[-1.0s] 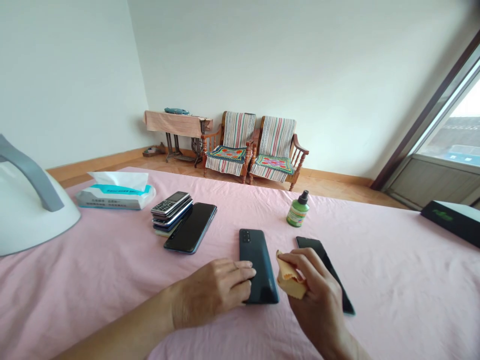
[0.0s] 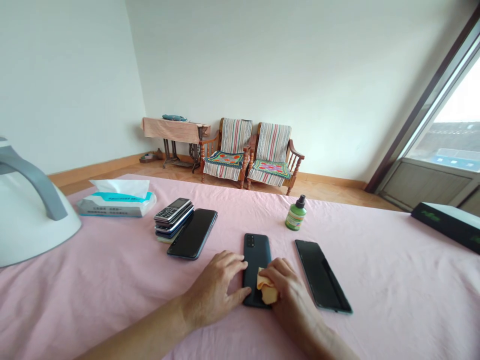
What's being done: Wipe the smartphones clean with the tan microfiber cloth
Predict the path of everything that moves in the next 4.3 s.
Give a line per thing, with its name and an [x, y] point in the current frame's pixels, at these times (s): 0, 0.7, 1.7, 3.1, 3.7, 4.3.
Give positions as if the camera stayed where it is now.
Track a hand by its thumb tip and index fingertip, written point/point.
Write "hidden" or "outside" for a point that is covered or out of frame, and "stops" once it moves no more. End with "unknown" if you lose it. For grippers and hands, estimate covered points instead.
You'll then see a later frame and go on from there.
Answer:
tan microfiber cloth: [267, 287] [261, 259] [255, 245] [257, 243] [254, 248] [251, 249]
right hand: [272, 285]/[258, 287] [266, 255]/[258, 260] [263, 249]/[253, 249] [265, 245]/[247, 238] [262, 249]/[244, 240] [258, 252]/[245, 243]

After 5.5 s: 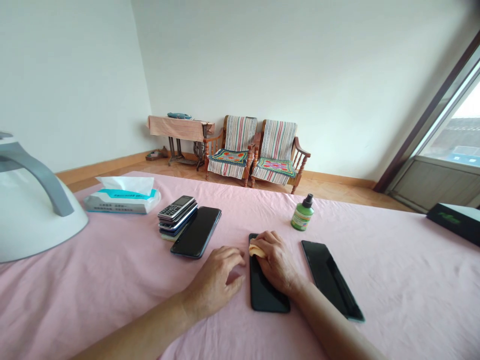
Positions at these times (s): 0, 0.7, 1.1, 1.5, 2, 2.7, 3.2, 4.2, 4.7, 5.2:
tan microfiber cloth: [257, 250] [252, 241] [254, 244] [259, 256] [259, 254] [255, 254] [261, 253] [262, 248] [259, 243] [263, 243]
left hand: [238, 278]/[249, 271] [258, 304]/[255, 265] [257, 301]/[256, 265] [257, 298]/[256, 264] [257, 297]/[256, 263] [259, 303]/[257, 262] [259, 302]/[256, 265] [256, 308]/[256, 273] [259, 315]/[257, 275] [259, 317]/[257, 276]
right hand: [259, 249]/[248, 250] [258, 241]/[250, 249] [259, 244]/[251, 252] [267, 257]/[254, 262] [267, 257]/[258, 261] [263, 256]/[257, 263] [266, 257]/[259, 263] [270, 253]/[259, 256] [265, 245]/[255, 251] [271, 246]/[259, 246]

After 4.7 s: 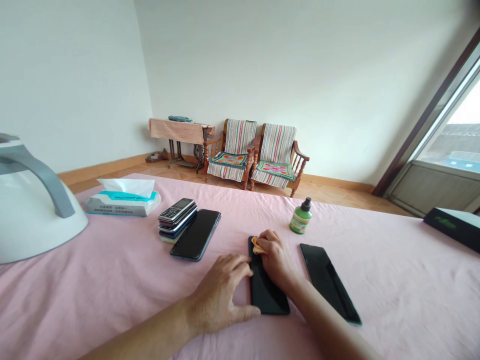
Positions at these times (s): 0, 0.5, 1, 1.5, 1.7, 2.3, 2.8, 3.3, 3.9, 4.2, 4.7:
tan microfiber cloth: [258, 246] [262, 246] [267, 243] [263, 244] [261, 245] [268, 244] [277, 294] [269, 261] [262, 273] [261, 264] [252, 264]
left hand: [258, 318]/[255, 278] [257, 320]/[256, 279] [254, 321]/[256, 279] [254, 319]/[256, 278] [254, 318]/[256, 278] [254, 319]/[256, 278] [255, 320]/[256, 280] [259, 319]/[256, 279] [256, 319]/[258, 273] [257, 317]/[255, 260] [256, 318]/[256, 264]
right hand: [264, 248]/[254, 254] [270, 249]/[258, 249] [274, 249]/[260, 245] [268, 248]/[256, 249] [268, 249]/[255, 246] [272, 247]/[263, 252] [290, 306]/[265, 297] [277, 267]/[262, 267] [266, 275]/[257, 281] [268, 270]/[253, 272] [261, 265]/[247, 269]

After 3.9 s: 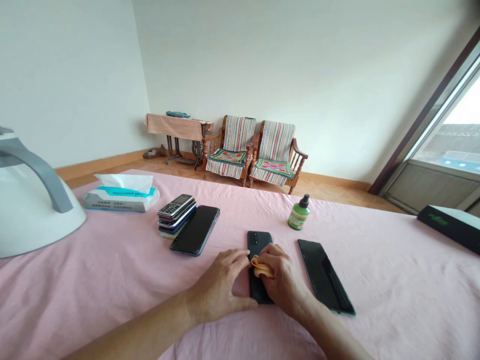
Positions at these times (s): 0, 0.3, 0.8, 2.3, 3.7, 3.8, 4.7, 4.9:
tan microfiber cloth: [261, 267] [259, 259] [251, 259] [260, 272] [269, 307] [267, 307] [272, 277] [274, 290]
left hand: [255, 311]/[257, 267] [255, 309]/[254, 255] [254, 310]/[255, 259] [255, 310]/[253, 258] [254, 309]/[257, 259] stops
right hand: [264, 269]/[255, 275] [266, 265]/[252, 266] [259, 260]/[246, 264] [262, 270]/[249, 272] [275, 305]/[260, 314] [274, 305]/[259, 314] [279, 276]/[267, 282] [281, 295]/[266, 295]

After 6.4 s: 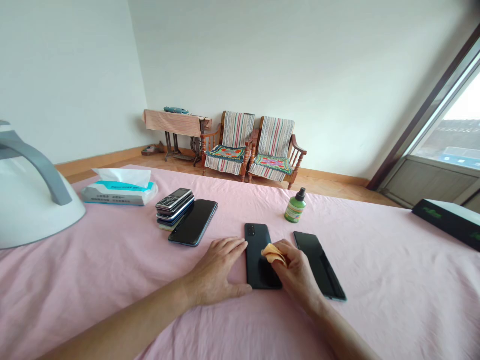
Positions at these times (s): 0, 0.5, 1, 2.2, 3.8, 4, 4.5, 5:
tan microfiber cloth: [273, 254] [274, 265] [272, 259] [285, 253] [339, 252] [344, 253] [337, 254] [332, 250]
dark blue-gray smartphone: [261, 255] [259, 254] [260, 255] [258, 251] [300, 259] [321, 265] [329, 271] [330, 268]
left hand: [252, 294]/[251, 247] [254, 294]/[252, 247] [254, 293]/[252, 247] [250, 287]/[253, 256] [293, 261]/[281, 271] [316, 265]/[304, 273] [323, 306]/[316, 283] [321, 298]/[319, 287]
right hand: [274, 261]/[267, 264] [277, 270]/[271, 275] [277, 262]/[267, 264] [279, 248]/[272, 252] [334, 245]/[327, 247] [338, 245]/[333, 248] [332, 248]/[326, 249] [328, 245]/[322, 246]

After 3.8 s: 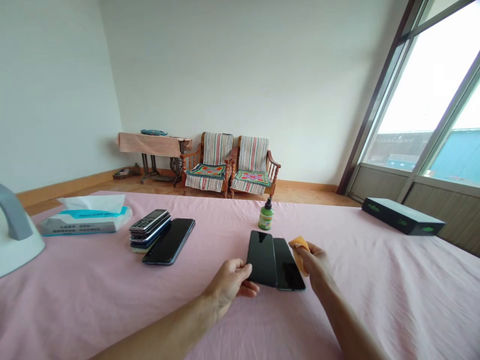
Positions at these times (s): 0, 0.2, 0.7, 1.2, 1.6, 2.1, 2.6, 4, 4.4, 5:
tan microfiber cloth: [299, 250] [302, 250] [298, 252] [294, 249] [292, 248] [277, 255] [242, 270] [249, 264] stops
dark blue-gray smartphone: [262, 258] [280, 262] [286, 266] stops
black smartphone with blue edge: [169, 240] [169, 240] [169, 240] [169, 240] [169, 240] [169, 240] [173, 240] [218, 260] [237, 271] [241, 269]
left hand: [259, 263]/[251, 274] [280, 264]/[271, 273] [287, 299]/[282, 281] [285, 293]/[284, 283] [287, 290]/[283, 277] [208, 257]/[209, 242] [173, 256]/[162, 252] [213, 288]/[211, 264] [231, 308]/[240, 265] [240, 305]/[244, 278]
right hand: [294, 244]/[291, 247] [297, 244]/[295, 248] [293, 247]/[290, 250] [290, 246]/[287, 248] [287, 244]/[285, 248] [274, 258]/[272, 261] [243, 272]/[240, 279] [251, 267]/[248, 274] [252, 268]/[250, 275] [254, 268]/[246, 269]

